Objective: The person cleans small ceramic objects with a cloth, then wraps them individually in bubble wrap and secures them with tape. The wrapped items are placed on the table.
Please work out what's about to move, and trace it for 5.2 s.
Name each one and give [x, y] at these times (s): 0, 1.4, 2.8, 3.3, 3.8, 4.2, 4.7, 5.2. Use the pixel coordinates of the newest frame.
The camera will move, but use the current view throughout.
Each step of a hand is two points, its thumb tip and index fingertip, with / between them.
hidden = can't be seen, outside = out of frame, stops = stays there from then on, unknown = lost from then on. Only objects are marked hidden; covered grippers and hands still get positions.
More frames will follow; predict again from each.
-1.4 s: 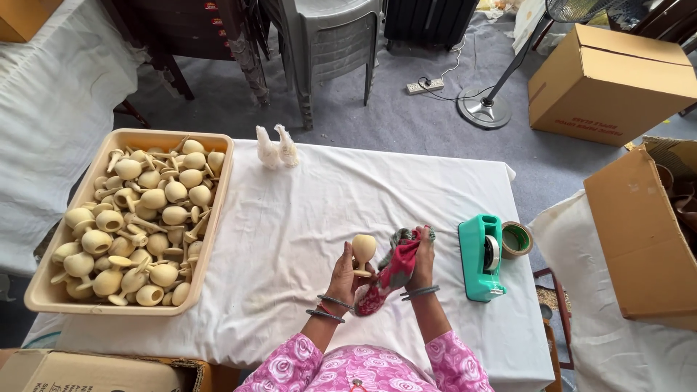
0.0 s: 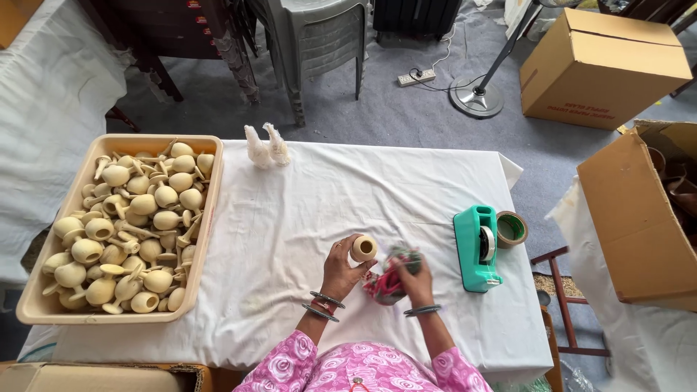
small cream goblet-shaped pot: [364, 248] [370, 268] [367, 246] [344, 244] [348, 251] [356, 254] [359, 250] [363, 258]
red and grey patterned cloth: [392, 278] [381, 284] [378, 275] [396, 260] [392, 260] [371, 249] [374, 261] [384, 253]
left hand: [377, 263]/[360, 236] [362, 250]/[382, 249] [376, 253]/[365, 243] [347, 246]/[339, 233] [351, 253]/[344, 240] [368, 263]/[358, 242] [363, 255]/[358, 238] [382, 270]/[364, 248]
right hand: [392, 261]/[402, 250] [377, 241]/[368, 242] [372, 260]/[379, 249] [412, 241]/[407, 234] [398, 285]/[401, 257] [374, 261]/[371, 242] [381, 260]/[375, 249] [380, 260]/[382, 250]

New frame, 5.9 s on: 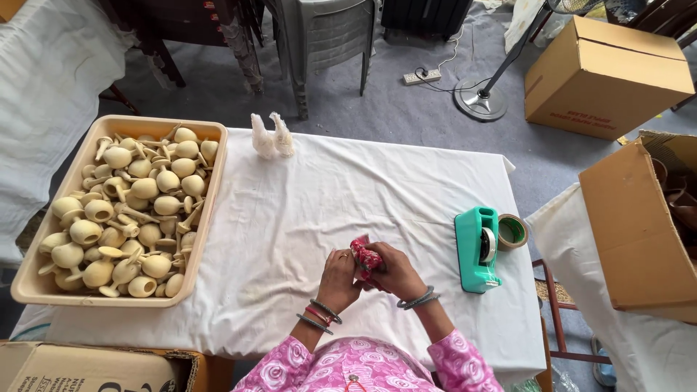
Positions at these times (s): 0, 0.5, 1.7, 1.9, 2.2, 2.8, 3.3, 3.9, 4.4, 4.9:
small cream goblet-shaped pot: [359, 259] [352, 263] [354, 250] [353, 245] [356, 252] [359, 251] [356, 251] [340, 248] [342, 249] [354, 269]
red and grey patterned cloth: [365, 261] [370, 269] [371, 271] [369, 269] [370, 276] [376, 266] [375, 264] [367, 260] [382, 261] [372, 276]
left hand: [366, 280]/[359, 257] [350, 277]/[347, 254] [360, 248]/[365, 244] [358, 248]/[354, 236] [373, 259]/[351, 242] [370, 264]/[358, 249] [371, 259]/[357, 239] [330, 241]/[340, 242] [357, 257]/[338, 229] [363, 278]/[344, 251]
right hand: [363, 272]/[361, 248] [367, 268]/[366, 255] [368, 266]/[366, 252] [361, 266]/[364, 249] [359, 269]/[361, 253] [361, 265]/[369, 248] [362, 262]/[369, 246] [370, 255]/[371, 240] [387, 257]/[386, 244] [369, 256]/[367, 248]

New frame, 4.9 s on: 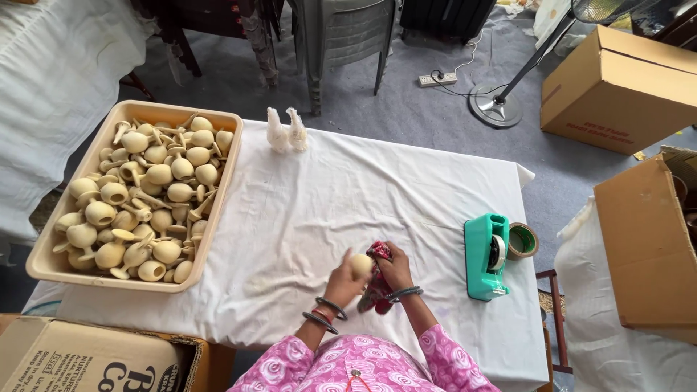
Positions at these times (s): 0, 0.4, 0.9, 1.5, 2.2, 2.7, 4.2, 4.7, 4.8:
small cream goblet-shaped pot: [360, 266] [291, 266] [359, 261] [396, 216] [386, 211] stops
red and grey patterned cloth: [378, 274] [371, 303] [390, 274] [390, 274] [390, 274] [388, 270] [388, 262] [386, 255] [392, 232]
small cream stick with knob end: hidden hidden hidden hidden hidden hidden [374, 247] [376, 239] [370, 223]
left hand: [369, 275]/[351, 247] [282, 254]/[287, 254] [364, 270]/[353, 244] [304, 270]/[298, 260] [142, 213]/[142, 212] [140, 197]/[120, 203] [383, 251]/[384, 246] [384, 239]/[382, 232] [374, 221]/[375, 223]
right hand: [377, 254]/[375, 246] [364, 284]/[364, 280] [353, 274]/[357, 243] [391, 216]/[401, 198] [377, 224]/[402, 197] [383, 275]/[400, 252] [398, 241]/[388, 233] [397, 230]/[388, 224] [402, 228]/[403, 210]

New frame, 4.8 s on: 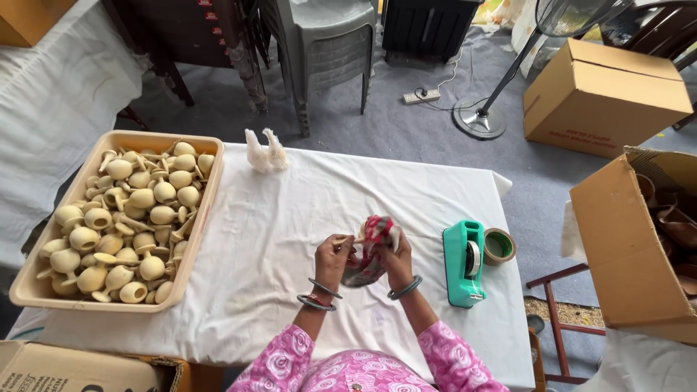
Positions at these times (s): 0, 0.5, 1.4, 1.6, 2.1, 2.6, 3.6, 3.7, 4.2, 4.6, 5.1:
red and grey patterned cloth: [371, 248] [372, 242] [369, 252] [371, 242] [371, 251] [385, 254] [376, 264] [377, 259] [365, 264] [371, 252] [384, 238]
small cream stick with knob end: [348, 240] [350, 234] [355, 227] [350, 227] [350, 237] [348, 238] [345, 236] [352, 241] [354, 247] [355, 252] [352, 246]
left hand: [352, 238]/[354, 240] [349, 227]/[354, 231] [363, 227]/[366, 226] [353, 225]/[358, 230] [351, 235]/[356, 242] [329, 233]/[336, 234] [349, 240]/[356, 240] [351, 240]/[360, 243] [353, 249]/[356, 251] [366, 255]/[357, 248] [359, 254]/[347, 246]
right hand: [380, 243]/[381, 226] [377, 242]/[384, 220] [383, 231]/[380, 222] [375, 240]/[378, 224] [372, 248]/[378, 234] [393, 245]/[395, 234] [374, 256]/[378, 244] [379, 251]/[383, 234] [366, 251]/[368, 238] [371, 243]/[372, 232] [391, 221]/[393, 212]

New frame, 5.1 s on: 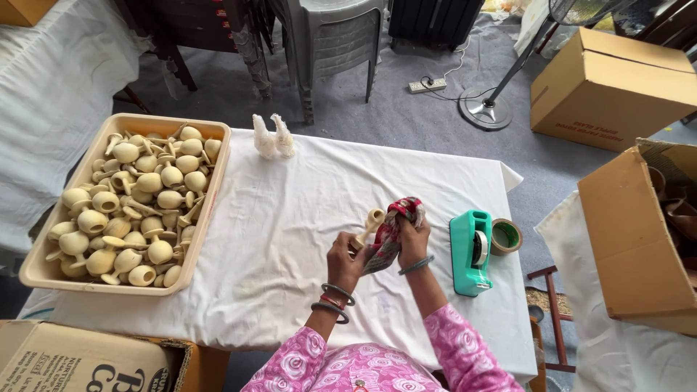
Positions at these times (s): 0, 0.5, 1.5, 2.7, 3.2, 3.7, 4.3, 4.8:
red and grey patterned cloth: [392, 231] [373, 241] [374, 251] [370, 253] [381, 256] [393, 257] [391, 243] [398, 239]
small cream stick with knob end: [360, 238] [373, 228] [374, 228] hidden hidden [375, 248] [374, 250] [360, 235]
left hand: [368, 246]/[355, 238] [360, 230]/[368, 237] [362, 238]/[372, 239] [356, 240]/[368, 231] [374, 250]/[380, 244] [377, 252]/[380, 248] [381, 255]/[377, 247] [357, 240]/[364, 241]
right hand: [400, 214]/[401, 204] [363, 237]/[371, 221] [377, 239]/[375, 228] [363, 257]/[365, 241] [381, 242]/[387, 232] [384, 246]/[390, 239] [388, 231]/[391, 221] [404, 225]/[402, 219]

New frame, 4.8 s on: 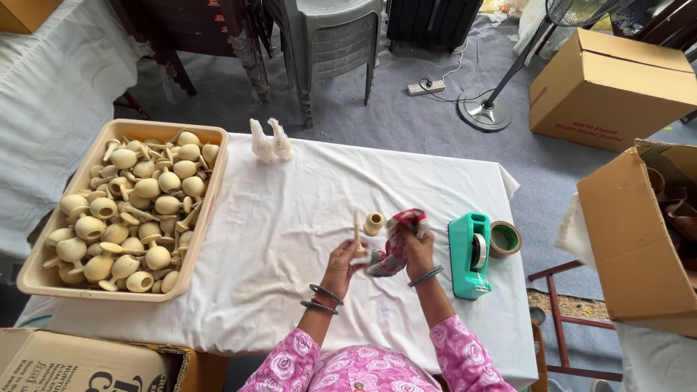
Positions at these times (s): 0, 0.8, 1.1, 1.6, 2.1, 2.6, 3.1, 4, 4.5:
red and grey patterned cloth: [396, 241] [376, 262] [375, 273] [375, 270] [393, 261] [371, 268] [389, 255] [392, 258] [376, 274]
small cream stick with knob end: [358, 237] [357, 239] [359, 241] [361, 245] [356, 235] [350, 237] [356, 237] [351, 235] [372, 250]
left hand: [355, 242]/[362, 243] [356, 237]/[359, 239] [364, 241]/[368, 239] [366, 247]/[364, 233] [354, 240]/[355, 229] [349, 237]/[354, 233] [356, 240]/[358, 232] [360, 245]/[360, 232] [366, 269]/[352, 235]
right hand: [402, 226]/[401, 221] [377, 249]/[377, 237] [383, 246]/[380, 236] [386, 243]/[385, 231] [410, 235]/[410, 228] [376, 247]/[377, 236] [400, 237]/[401, 230] [396, 246]/[397, 234] [368, 261]/[372, 250]

